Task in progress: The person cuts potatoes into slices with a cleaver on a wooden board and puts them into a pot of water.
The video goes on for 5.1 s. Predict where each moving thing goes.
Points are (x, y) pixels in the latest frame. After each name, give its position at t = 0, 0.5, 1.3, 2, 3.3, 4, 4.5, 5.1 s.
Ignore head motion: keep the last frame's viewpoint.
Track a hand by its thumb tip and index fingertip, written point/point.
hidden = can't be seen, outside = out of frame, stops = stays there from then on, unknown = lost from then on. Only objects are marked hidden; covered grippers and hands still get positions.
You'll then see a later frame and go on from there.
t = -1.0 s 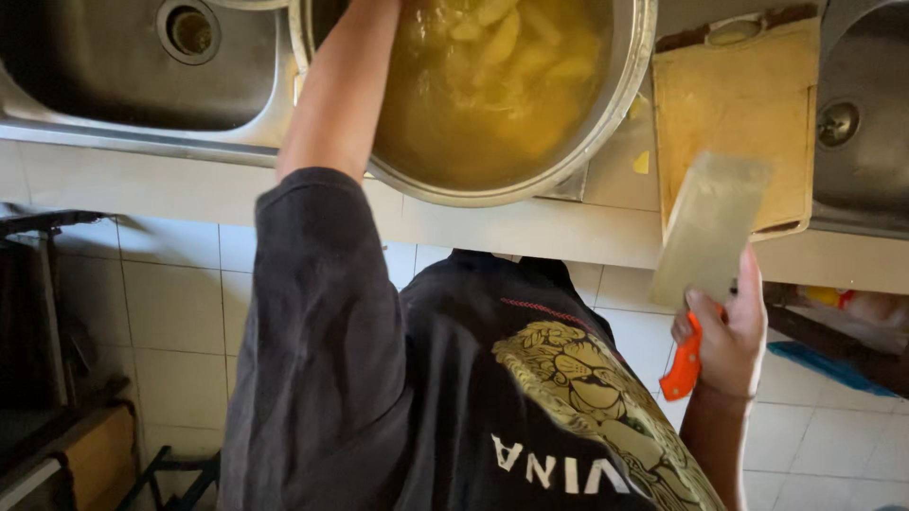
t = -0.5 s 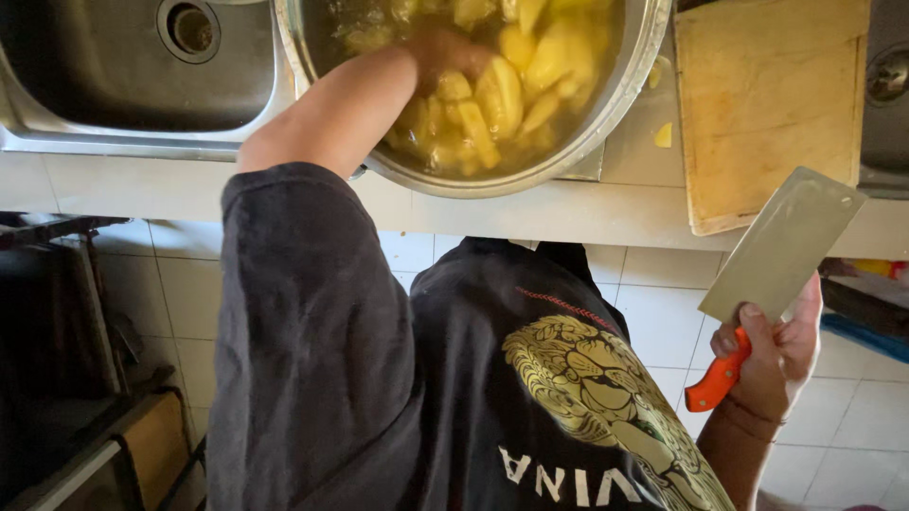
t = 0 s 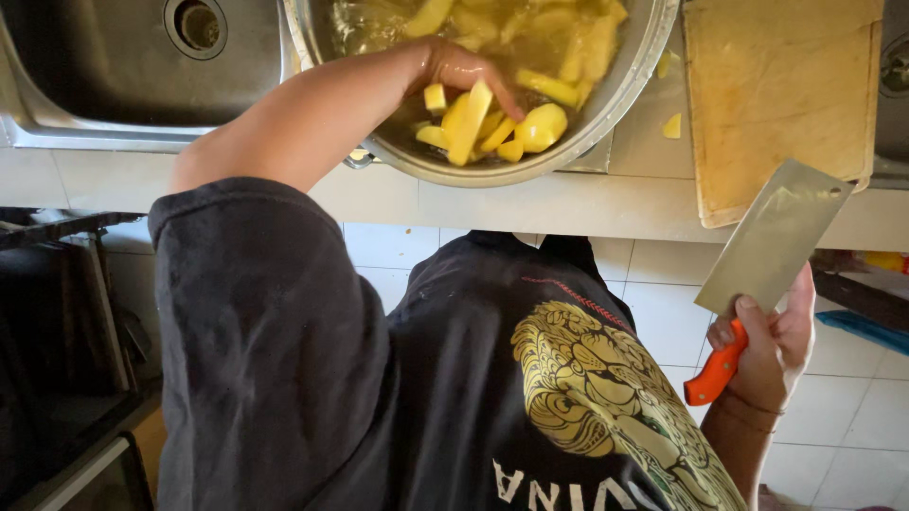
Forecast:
cleaver with orange handle: (761, 263) (740, 248) (752, 247) (721, 189) (711, 200) (694, 201) (675, 164) (697, 192)
peeled potato: (543, 126) (592, 14) outside (685, 152) (671, 163) (671, 167) (678, 162) (696, 171)
left hand: (533, 114)/(526, 119) (597, 46)/(561, 23) outside (687, 148)/(682, 132) (663, 180)/(679, 159) (662, 179)/(676, 158) (666, 179)/(674, 157) (672, 151)/(675, 130)
right hand: (739, 303)/(786, 254) (720, 287)/(771, 231) (735, 282)/(781, 227) (712, 236)/(739, 192) (720, 258)/(729, 211) (698, 252)/(705, 205) (677, 229)/(686, 187) (686, 241)/(716, 202)

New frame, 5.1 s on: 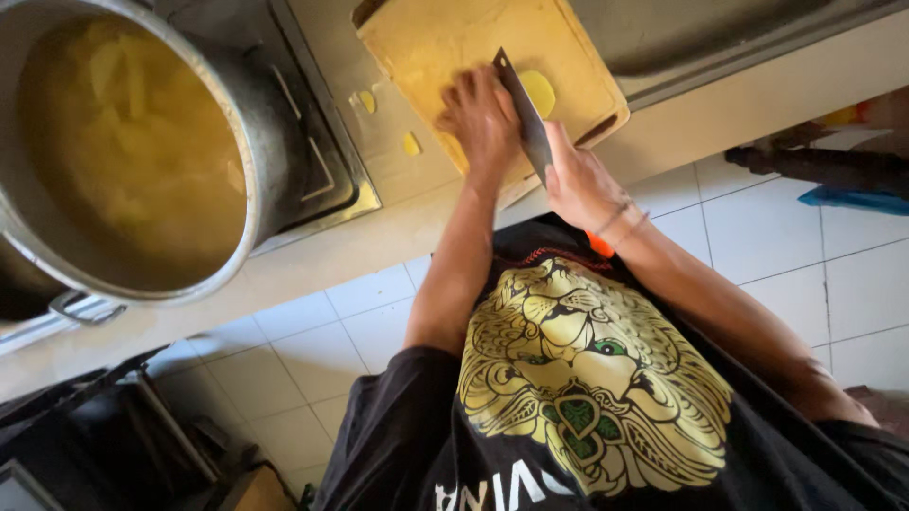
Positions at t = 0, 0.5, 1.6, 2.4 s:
cleaver with orange handle: (527, 121) (602, 109) (551, 111) (547, 117)
peeled potato half: (457, 111) (440, 89) stops
left hand: (501, 91)/(492, 71) (532, 116)/(529, 82) (524, 125)/(523, 92) (515, 118)/(511, 99)
right hand: (549, 168)/(548, 120) (618, 157)/(631, 114) (595, 166)/(579, 129) (579, 171)/(572, 131)

